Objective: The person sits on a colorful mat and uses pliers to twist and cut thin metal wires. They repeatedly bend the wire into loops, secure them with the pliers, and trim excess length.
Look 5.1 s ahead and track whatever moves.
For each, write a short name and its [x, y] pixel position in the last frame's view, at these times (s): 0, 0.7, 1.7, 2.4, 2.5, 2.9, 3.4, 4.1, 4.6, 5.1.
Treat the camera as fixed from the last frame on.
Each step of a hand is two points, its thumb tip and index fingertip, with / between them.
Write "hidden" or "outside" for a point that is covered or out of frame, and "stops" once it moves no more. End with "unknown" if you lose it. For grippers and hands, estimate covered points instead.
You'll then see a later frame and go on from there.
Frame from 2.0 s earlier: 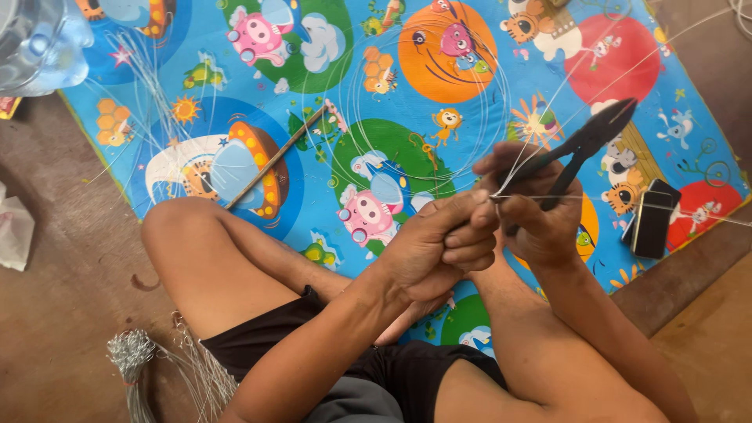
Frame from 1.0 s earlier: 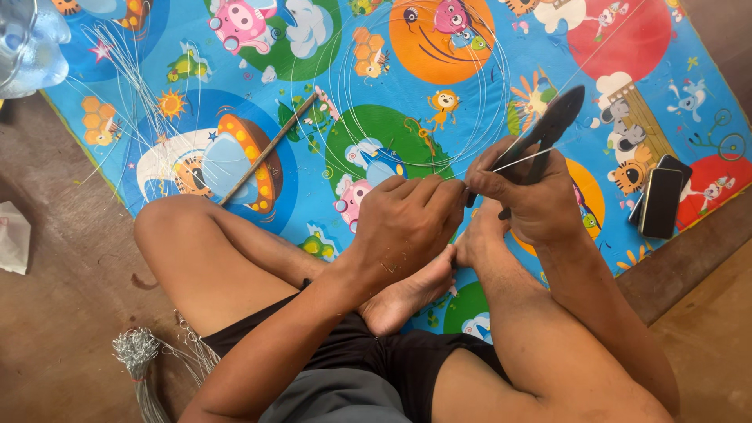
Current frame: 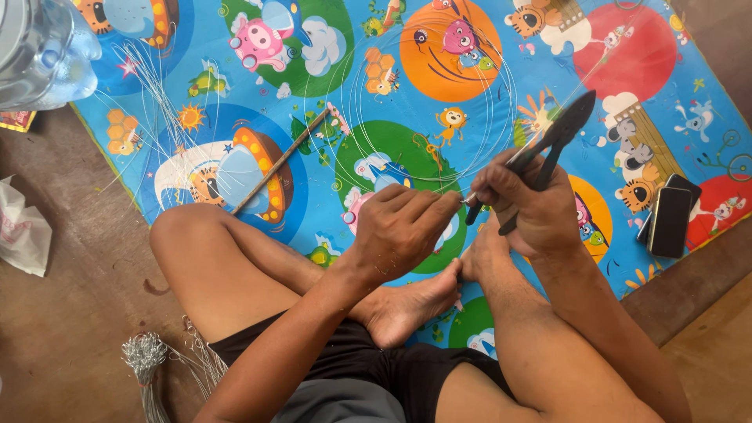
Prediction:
black pliers: [546, 143] [486, 163] [446, 195] [444, 198] [444, 197] [451, 193] [461, 189] [474, 179] [472, 183] [469, 193]
thin twisted wire strands: [469, 199] [423, 145] [421, 141] [423, 144] [420, 141] [408, 127] [408, 120] [428, 144] [430, 143] [435, 148]
left hand: [441, 215]/[454, 195] [409, 166]/[405, 153] [405, 163]/[405, 139] [422, 154]/[415, 151] [420, 154]/[415, 153] [416, 138]/[417, 134] [418, 128]/[420, 125] [429, 159]/[421, 167] [432, 159]/[426, 161] [426, 162]/[419, 162]
right hand: [501, 169]/[497, 166] [510, 162]/[460, 177] [471, 196]/[438, 212] [452, 208]/[455, 205] [451, 208]/[453, 202] [455, 205]/[455, 188] [462, 199]/[469, 179] [472, 189]/[479, 168] [474, 196]/[473, 177] [481, 202]/[464, 204]

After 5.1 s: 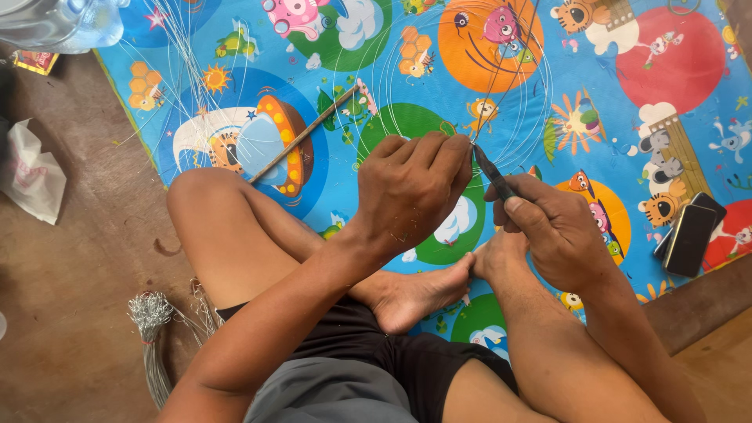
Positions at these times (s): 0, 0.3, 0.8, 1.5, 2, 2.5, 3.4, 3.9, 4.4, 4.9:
black pliers: [502, 188] [505, 191] [502, 206] [511, 205] [500, 206] [501, 207] [502, 219] [501, 216] [501, 212] [535, 166]
thin twisted wire strands: [476, 136] [476, 145] [472, 162] [476, 161] [478, 161] [482, 161] [482, 185] [482, 183] [486, 195] [493, 201]
left hand: [467, 151]/[461, 149] [467, 163]/[462, 159] [463, 180]/[460, 175] [469, 183]/[465, 175] [472, 190]/[455, 183] [475, 185]/[457, 191] [471, 201]/[470, 215] [470, 191]/[475, 222] [473, 206]/[468, 236] [485, 205]/[482, 232]
right hand: [514, 200]/[493, 199] [519, 205]/[501, 200] [520, 218]/[496, 226] [521, 229]/[492, 203] [504, 256]/[483, 202] [515, 234]/[484, 204] [515, 227]/[491, 227] [517, 236]/[483, 211] [515, 244]/[481, 222] [525, 210]/[484, 178]

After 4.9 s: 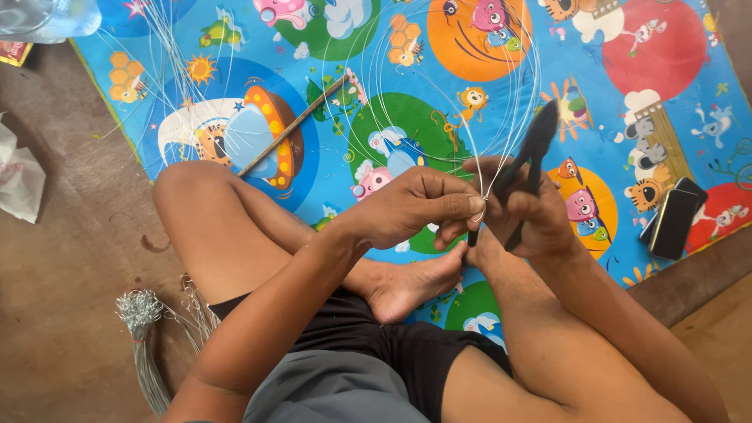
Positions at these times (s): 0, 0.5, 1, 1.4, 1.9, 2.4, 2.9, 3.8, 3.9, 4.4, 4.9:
black pliers: [526, 159] [557, 148] [572, 160] [581, 160] [534, 142] [480, 181] [521, 189] [554, 167] [560, 170] [570, 159] [554, 167]
thin twisted wire strands: [485, 194] [481, 172] [484, 172] [488, 169] [468, 143] [446, 136] [473, 151] [493, 131] [496, 133] [495, 138] [484, 131]
left hand: [477, 198]/[474, 225] [473, 182]/[480, 192] [468, 177]/[479, 185] [471, 174]/[477, 170] [449, 142]/[449, 139] [440, 141]/[430, 143] [465, 140]/[457, 136] [482, 125]/[489, 105] [484, 129]/[490, 112] [483, 134]/[495, 118] [461, 128]/[464, 114]
right hand: [517, 202]/[476, 171] [499, 169]/[499, 160] [499, 168]/[506, 168] [502, 164]/[513, 168] [496, 152]/[485, 148] [447, 161]/[457, 146] [475, 154]/[482, 150] [497, 145]/[506, 134] [499, 147]/[505, 136] [501, 151]/[504, 146] [486, 151]/[498, 141]

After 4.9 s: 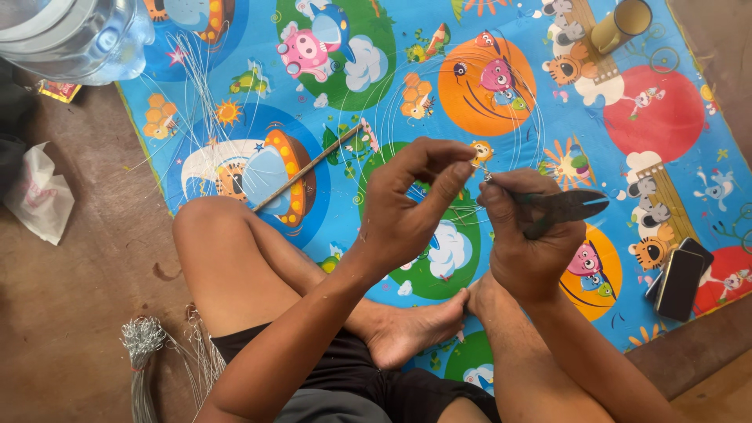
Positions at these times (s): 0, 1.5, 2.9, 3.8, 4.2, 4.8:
black pliers: [548, 208] [516, 227] [523, 201] [510, 204] [469, 205] [473, 202]
thin twisted wire strands: [485, 174] [474, 188] [469, 205] [440, 144] [463, 155] [472, 154]
left hand: [465, 170]/[467, 159] [465, 189]/[465, 177] [457, 207]/[458, 211] [429, 156]/[424, 157] [452, 173]/[447, 161] [463, 172]/[457, 165]
right hand: [487, 191]/[498, 183] [476, 190]/[494, 187] [482, 210]/[478, 201] [512, 222]/[497, 195] [474, 225]/[451, 213] [476, 216]/[452, 197]

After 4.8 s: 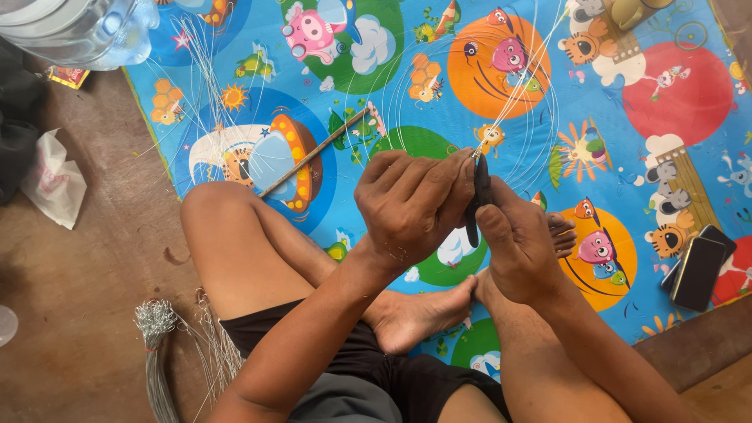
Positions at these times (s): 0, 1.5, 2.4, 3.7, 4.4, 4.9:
thin twisted wire strands: [481, 147] [471, 145] [476, 156] [479, 165] stops
left hand: [470, 165]/[465, 158] [464, 157]/[452, 166] [461, 162]/[468, 192] [464, 169]/[467, 199] stops
right hand: [484, 211]/[459, 191] [496, 190]/[464, 208] [497, 195]/[461, 199] [509, 205]/[460, 197] [498, 205]/[456, 204] [495, 208]/[457, 200]

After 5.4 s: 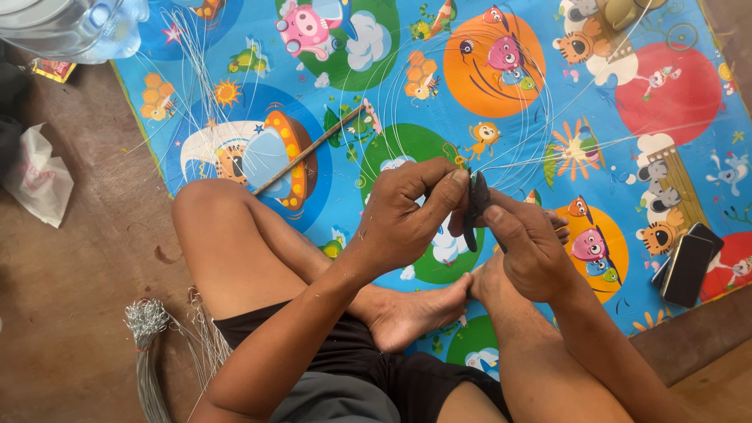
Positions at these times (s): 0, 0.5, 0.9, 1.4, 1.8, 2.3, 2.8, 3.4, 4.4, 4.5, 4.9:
right hand: [494, 208]/[455, 212] [497, 208]/[455, 210] [496, 207]/[456, 207] [493, 209]/[453, 199] [492, 208]/[450, 199] [496, 207]/[461, 214] [502, 206]/[464, 210] [499, 208]/[462, 197] [499, 204]/[462, 200] stops

